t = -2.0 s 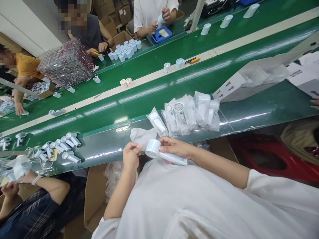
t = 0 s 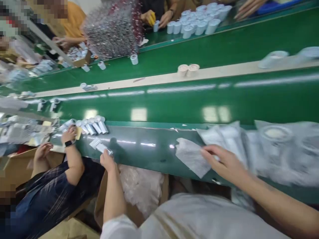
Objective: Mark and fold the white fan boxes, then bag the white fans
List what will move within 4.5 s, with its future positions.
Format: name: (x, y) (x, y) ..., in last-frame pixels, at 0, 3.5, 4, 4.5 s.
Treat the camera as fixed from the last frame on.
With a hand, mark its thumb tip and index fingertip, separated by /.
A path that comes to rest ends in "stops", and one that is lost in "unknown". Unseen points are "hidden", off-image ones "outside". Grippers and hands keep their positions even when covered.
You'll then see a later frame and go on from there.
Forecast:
white handheld fan: (101, 147) (202, 152) (203, 149) hidden
translucent white bag: (192, 157) (201, 155) (202, 150) hidden
bunch of translucent white bags: hidden (126, 191) (133, 188) (191, 150)
left hand: (109, 147)/(114, 153) (128, 191)/(125, 186) (142, 180)/(137, 171) (202, 161)/(197, 149)
right hand: (197, 149)/(197, 151) (197, 158)/(194, 145) (204, 156)/(196, 144) (201, 172)/(189, 157)

